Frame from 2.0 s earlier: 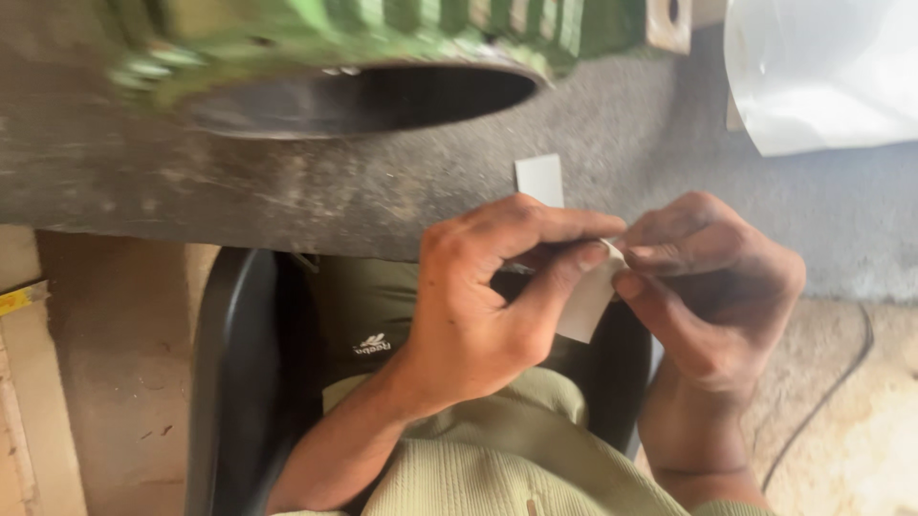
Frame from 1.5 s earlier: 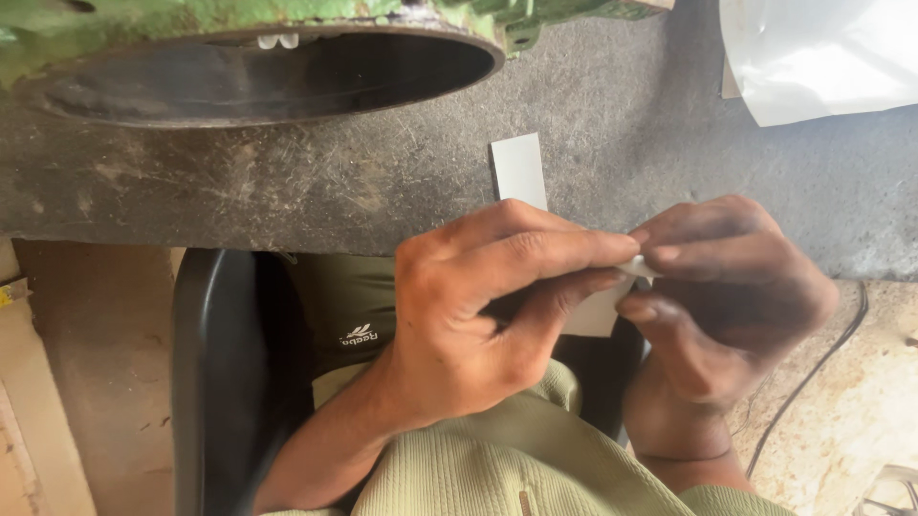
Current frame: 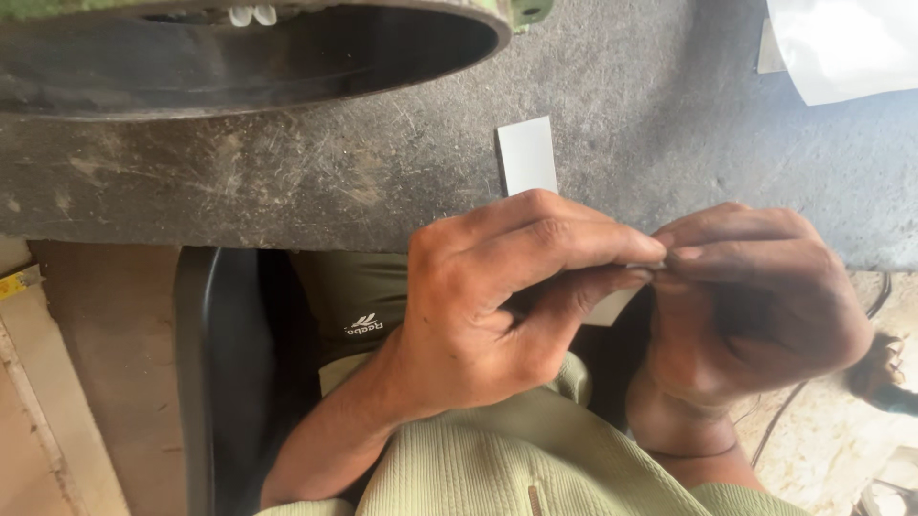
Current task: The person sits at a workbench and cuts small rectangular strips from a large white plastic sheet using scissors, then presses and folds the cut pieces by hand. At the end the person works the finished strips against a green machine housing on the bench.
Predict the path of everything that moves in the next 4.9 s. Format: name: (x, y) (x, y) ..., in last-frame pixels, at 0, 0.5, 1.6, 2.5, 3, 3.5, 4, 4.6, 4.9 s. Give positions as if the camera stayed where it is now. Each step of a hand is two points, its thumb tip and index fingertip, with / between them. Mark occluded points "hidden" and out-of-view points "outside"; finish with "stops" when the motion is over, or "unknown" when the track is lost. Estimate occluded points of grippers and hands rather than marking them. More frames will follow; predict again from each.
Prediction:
folded white plastic strip: (620, 298) (607, 295) (640, 255) (660, 266) (653, 269) (645, 283) (629, 270) (648, 273) (653, 286)
left hand: (629, 268)/(651, 250) (626, 264)/(641, 247) (638, 249)/(645, 233) (643, 267)/(646, 249) (635, 266)/(647, 254) (609, 290)/(616, 266) (610, 267)/(617, 245) (644, 293)/(643, 255) (631, 281)/(647, 256)
right hand: (667, 236)/(694, 244) (655, 246)/(678, 246) (660, 243)/(674, 245) (656, 249)/(693, 240) (667, 252)/(681, 250) (677, 275)/(700, 255) (639, 254)/(681, 234) (671, 251)/(703, 267) (680, 276)/(706, 265)

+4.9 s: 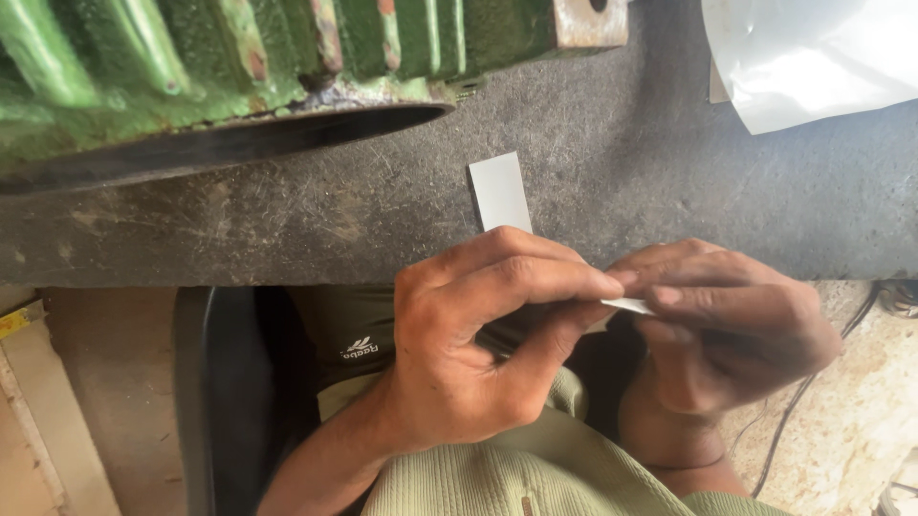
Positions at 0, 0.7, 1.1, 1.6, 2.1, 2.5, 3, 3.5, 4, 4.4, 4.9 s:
folded white plastic strip: (620, 308) (605, 315) (596, 328) (586, 333) (612, 302) (613, 302) (602, 293) (573, 305) (580, 329) (551, 306) (511, 275)
left hand: (598, 304)/(607, 283) (600, 306)/(608, 284) (606, 310)/(615, 287) (602, 307)/(605, 286) (610, 315)/(606, 293) (596, 301)/(601, 291) (589, 287)/(592, 272) (554, 283)/(587, 275) (586, 307)/(591, 290) (581, 321)/(572, 299) (516, 276)/(497, 265)
right hand: (648, 296)/(671, 286) (629, 285)/(657, 280) (638, 287)/(656, 280) (632, 276)/(648, 283) (652, 273)/(663, 278) (637, 285)/(644, 276) (630, 277)/(646, 263) (608, 284)/(617, 273) (606, 287)/(629, 281) (598, 292)/(614, 290) (738, 132)/(853, 12)

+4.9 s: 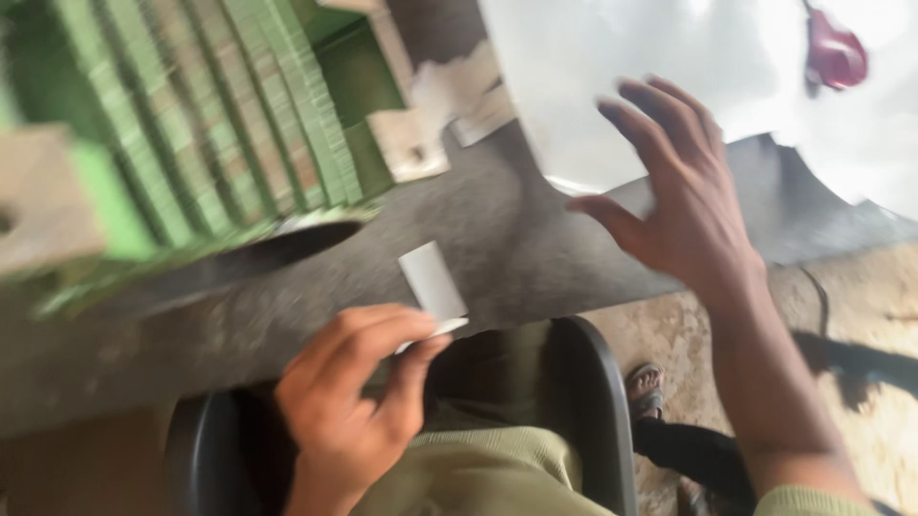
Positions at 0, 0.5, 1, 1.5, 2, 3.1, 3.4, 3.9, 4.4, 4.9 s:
folded white plastic strip: (439, 330) (427, 314) (464, 352) (482, 303) (448, 282) (471, 296) (472, 295) (450, 298) (356, 391) (443, 397)
flat white plastic strip: (432, 282) (432, 282) (432, 282) (446, 210) (459, 218) stops
steel ruler: hidden (662, 133) (665, 135) (691, 238) (684, 240) (666, 246) (660, 244) (677, 216) (640, 213) (640, 213)
large white plastic sheet: (703, 86) (839, 85) (789, 108) (789, 108) (789, 108) (789, 108) (789, 108) (789, 108) hidden hidden
left hand: (445, 331)/(425, 323) (424, 318)/(407, 309) (459, 358)/(445, 346) (484, 290)/(472, 282) (477, 317)/(479, 302) (487, 349)/(501, 321) (492, 348)/(507, 319) (484, 343)/(480, 334) (372, 429)/(375, 426) (437, 422)/(431, 414)
right hand: (582, 205)/(609, 128) (725, 25)/(713, 31) (587, 203)/(589, 177) (590, 356)/(580, 328) (592, 296)/(579, 288) (562, 277)/(538, 267) (534, 284)/(526, 269) (546, 226)/(543, 209) (487, 90)/(496, 58) (569, 69)/(571, 77)

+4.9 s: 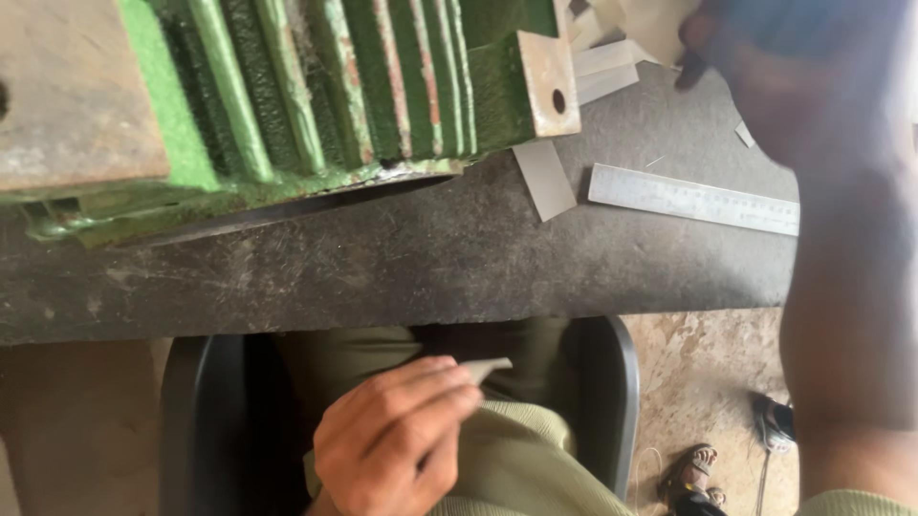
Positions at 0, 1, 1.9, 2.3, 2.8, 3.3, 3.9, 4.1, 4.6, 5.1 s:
folded white plastic strip: (480, 371) (508, 365) (512, 349) (610, 346) (824, 224) hidden hidden hidden hidden hidden
folded white plastic strip: hidden (544, 184) (544, 184) (544, 184) (549, 198) (548, 267) (591, 368) (575, 380) (574, 326) (605, 275)
left hand: (469, 395)/(469, 388) (491, 363)/(496, 346) (489, 345)/(498, 326) (611, 355)/(591, 297) (578, 333)/(549, 246) (549, 329)/(546, 316) (557, 401)/(571, 379) (560, 406)/(571, 347) (551, 329)/(555, 316) (600, 296)/(603, 263)
right hand: (699, 22)/(696, 34) (590, 171)/(587, 159) (593, 226)/(585, 204) (622, 349)/(622, 322) (830, 265)/(835, 240) (830, 362)/(832, 344) (574, 376)/(589, 343) (588, 389)/(597, 343) (603, 315)/(622, 292) (614, 269)/(633, 279)

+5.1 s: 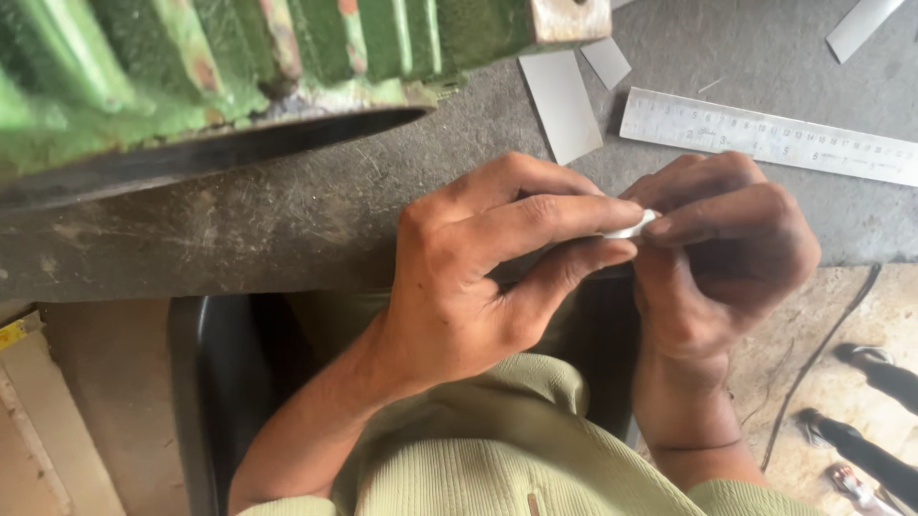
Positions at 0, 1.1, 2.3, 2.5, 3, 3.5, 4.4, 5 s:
folded white plastic strip: (631, 226) (609, 236) (586, 273) (580, 278) (587, 271) (573, 266) (594, 233) (599, 258)
left hand: (624, 251)/(631, 212) (612, 255)/(614, 220) (597, 243)/(607, 226) (594, 240)/(608, 227) (603, 248)/(605, 229) (577, 228)/(590, 224) (596, 244)/(596, 220) (586, 239)/(590, 235)
right hand: (645, 217)/(667, 229) (628, 224)/(660, 222) (633, 231)/(654, 225) (630, 223)/(650, 229) (639, 221)/(660, 224) (621, 229)/(639, 217) (631, 233)/(655, 214) (606, 239)/(631, 239)

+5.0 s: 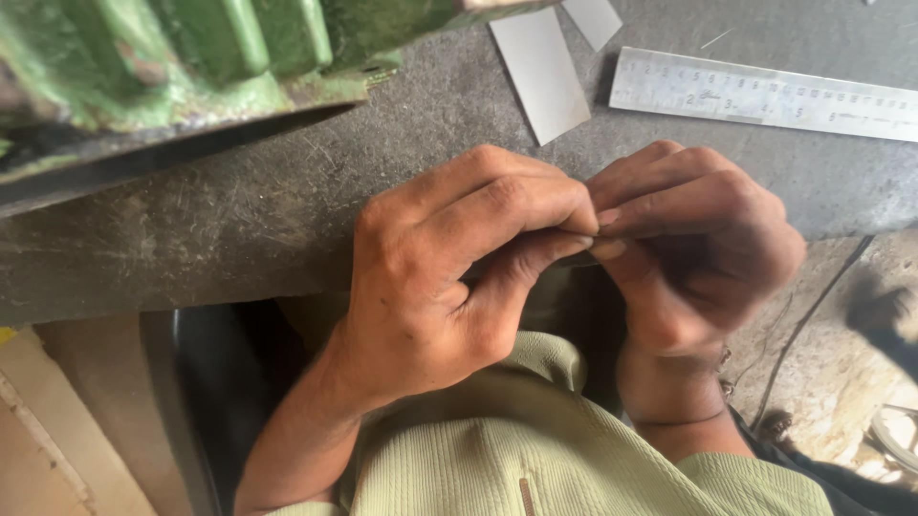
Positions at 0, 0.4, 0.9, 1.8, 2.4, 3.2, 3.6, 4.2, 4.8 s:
folded white plastic strip: (585, 249) (493, 185) (506, 166) (525, 178) (523, 159) hidden hidden hidden (514, 159)
steel ruler: (766, 96) (766, 96) (891, 145) (837, 128) outside (817, 100) (803, 111) (839, 103) (843, 119)
left hand: (571, 225)/(574, 224) (534, 235)/(544, 223) (530, 247)/(543, 214) (538, 253)/(553, 221) (525, 233)/(560, 201) unknown
right hand: (594, 224)/(623, 221) (660, 120)/(684, 46) (625, 134)/(640, 105) (607, 147)/(601, 115) (603, 172)/(588, 143) (471, 112)/(473, 21) (456, 149)/(464, 63) (501, 210)/(493, 167) (596, 223)/(559, 181)

